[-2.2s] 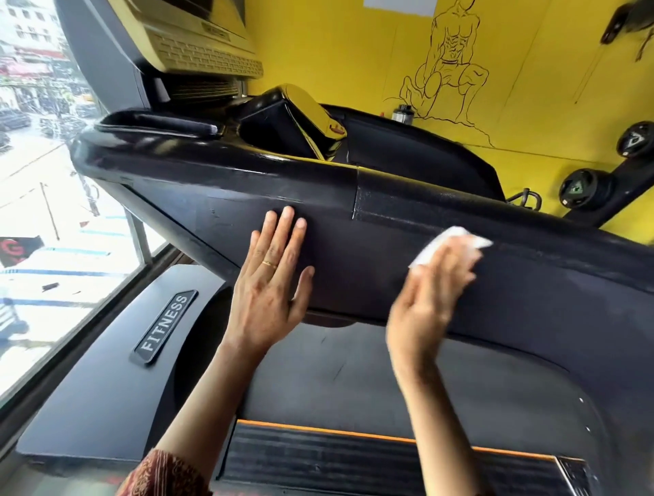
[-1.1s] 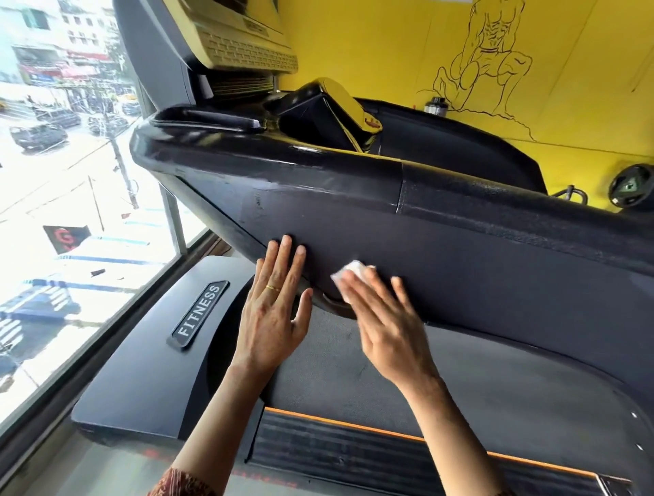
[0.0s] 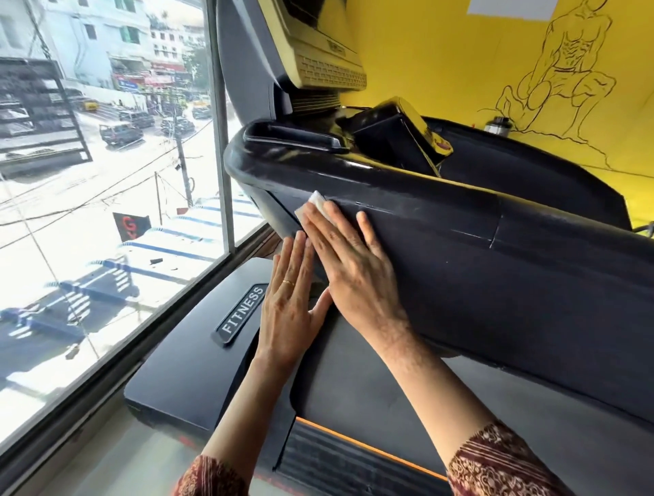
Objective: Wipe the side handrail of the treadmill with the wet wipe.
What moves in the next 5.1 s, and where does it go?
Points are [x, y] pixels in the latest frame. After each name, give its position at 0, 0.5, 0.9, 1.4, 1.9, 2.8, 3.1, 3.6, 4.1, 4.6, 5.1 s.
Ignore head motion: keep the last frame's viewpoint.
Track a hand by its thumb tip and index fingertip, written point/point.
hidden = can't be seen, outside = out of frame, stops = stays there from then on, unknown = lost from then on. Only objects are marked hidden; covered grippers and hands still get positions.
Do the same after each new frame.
white wet wipe: [314, 207] [481, 253] outside outside outside outside outside outside outside outside outside
left hand: [331, 275]/[304, 238] [371, 283]/[355, 242] [482, 268]/[479, 218] [588, 277]/[589, 233] outside outside outside outside outside outside outside
right hand: [331, 245]/[315, 205] [498, 294]/[491, 245] [648, 257]/outside outside outside outside outside outside outside outside outside

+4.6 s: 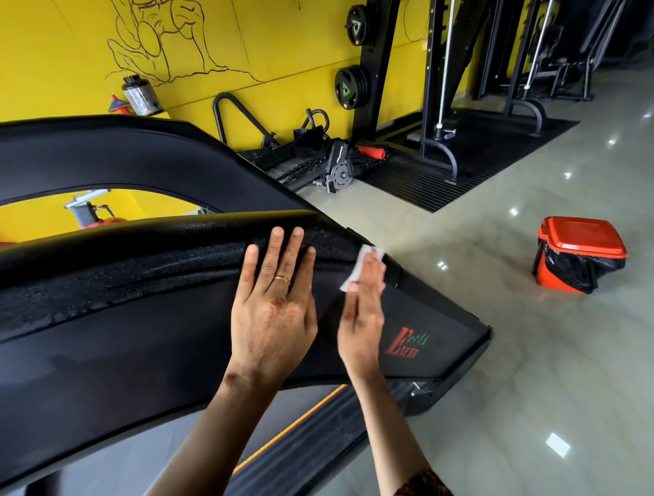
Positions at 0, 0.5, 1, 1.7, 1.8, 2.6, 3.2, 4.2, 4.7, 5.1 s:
white wet wipe: [362, 266] [334, 252] [230, 250] outside outside outside outside outside outside outside
left hand: [298, 276]/[301, 243] [201, 295]/[201, 258] [72, 346]/[32, 304] outside outside outside outside outside outside outside
right hand: [355, 282]/[371, 254] [317, 280]/[334, 246] [212, 289]/[229, 246] outside outside outside outside outside outside outside

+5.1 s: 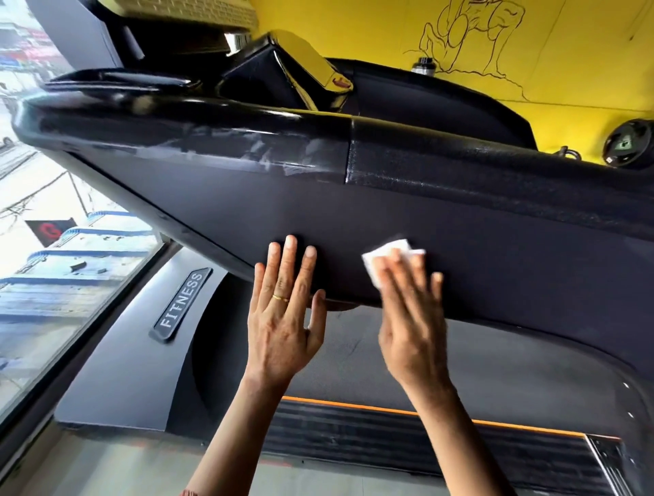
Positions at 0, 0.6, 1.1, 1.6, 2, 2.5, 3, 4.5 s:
white wet wipe: [391, 259] [423, 227] [653, 278] outside outside outside outside outside
left hand: [313, 286]/[304, 244] [302, 276]/[280, 236] [455, 297]/[466, 261] [559, 298]/[591, 261] [560, 297]/[585, 258] [565, 301]/[588, 265] [621, 313]/[646, 278] outside
right hand: [402, 285]/[395, 243] [399, 263]/[403, 218] [611, 302]/outside outside outside outside outside outside

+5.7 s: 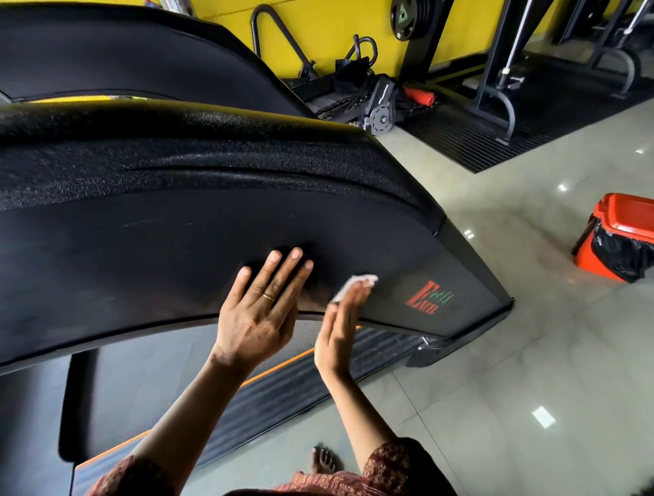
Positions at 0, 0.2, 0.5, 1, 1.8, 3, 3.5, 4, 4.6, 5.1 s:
white wet wipe: [355, 286] [352, 304] [365, 313] [334, 304] [354, 252] [336, 218] [261, 210] [45, 272] [18, 285] outside
left hand: [289, 287]/[303, 257] [276, 298]/[291, 269] [260, 306]/[272, 278] [226, 312]/[224, 284] [200, 308]/[185, 279] [158, 296]/[129, 263] [129, 314]/[93, 281] [48, 335]/outside outside outside
right hand: [338, 300]/[361, 277] [328, 317]/[355, 299] [340, 317]/[367, 306] [328, 319]/[338, 291] [341, 270]/[351, 239] [314, 241]/[330, 211] [213, 251]/[228, 206] [64, 310]/[13, 270] [10, 322]/outside outside

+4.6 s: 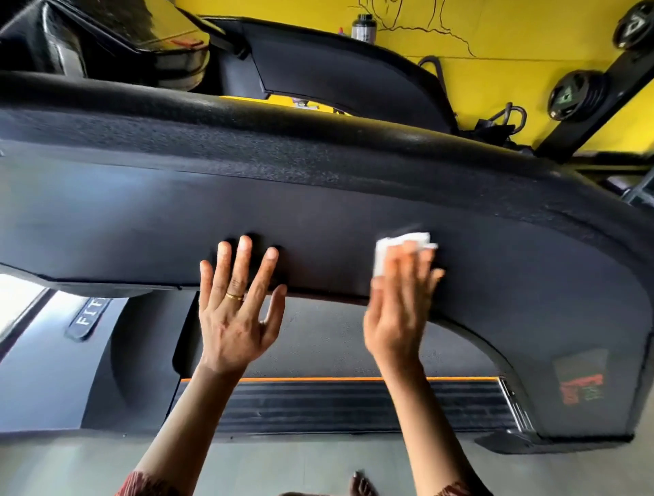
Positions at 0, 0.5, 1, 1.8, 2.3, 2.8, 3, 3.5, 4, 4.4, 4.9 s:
white wet wipe: [403, 251] [372, 231] [292, 206] [117, 202] [10, 186] outside [65, 256] [262, 235] [487, 297] outside outside
left hand: [280, 281]/[270, 244] [222, 275]/[199, 235] [149, 278]/[108, 238] [7, 262]/outside outside outside outside [57, 282]/[3, 241] [380, 298]/[374, 240] outside outside
right hand: [378, 271]/[387, 237] [338, 251]/[361, 219] [259, 235]/[290, 201] [128, 242]/[90, 195] [24, 240]/outside outside [107, 278]/[41, 247] [265, 274]/[259, 240] [471, 330]/[506, 301] outside outside

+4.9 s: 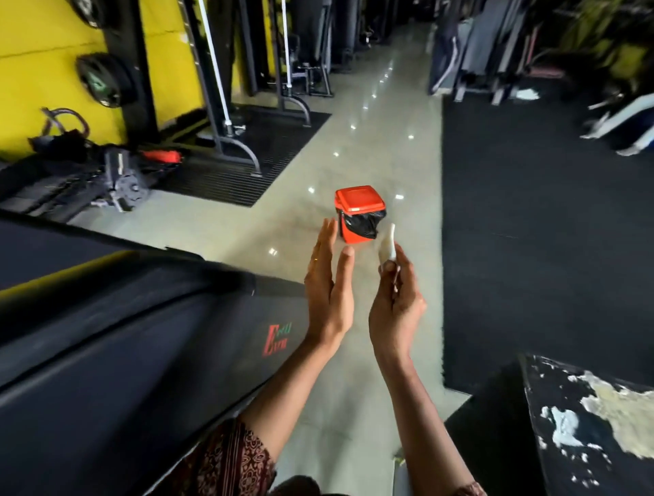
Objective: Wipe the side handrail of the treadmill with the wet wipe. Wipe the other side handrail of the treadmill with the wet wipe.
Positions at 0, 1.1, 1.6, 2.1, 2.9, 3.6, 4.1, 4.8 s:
white wet wipe: [388, 248] [368, 117] [316, 97] [245, 81] [121, 92] outside outside outside
left hand: [349, 245]/[334, 219] [350, 111]/[344, 109] [299, 95]/[290, 98] [231, 74]/[222, 78] [113, 89]/[102, 92] outside outside outside
right hand: [394, 262]/[397, 240] [371, 119]/[370, 116] [318, 95]/[314, 96] [249, 84]/[243, 80] [125, 90]/[118, 91] outside outside outside

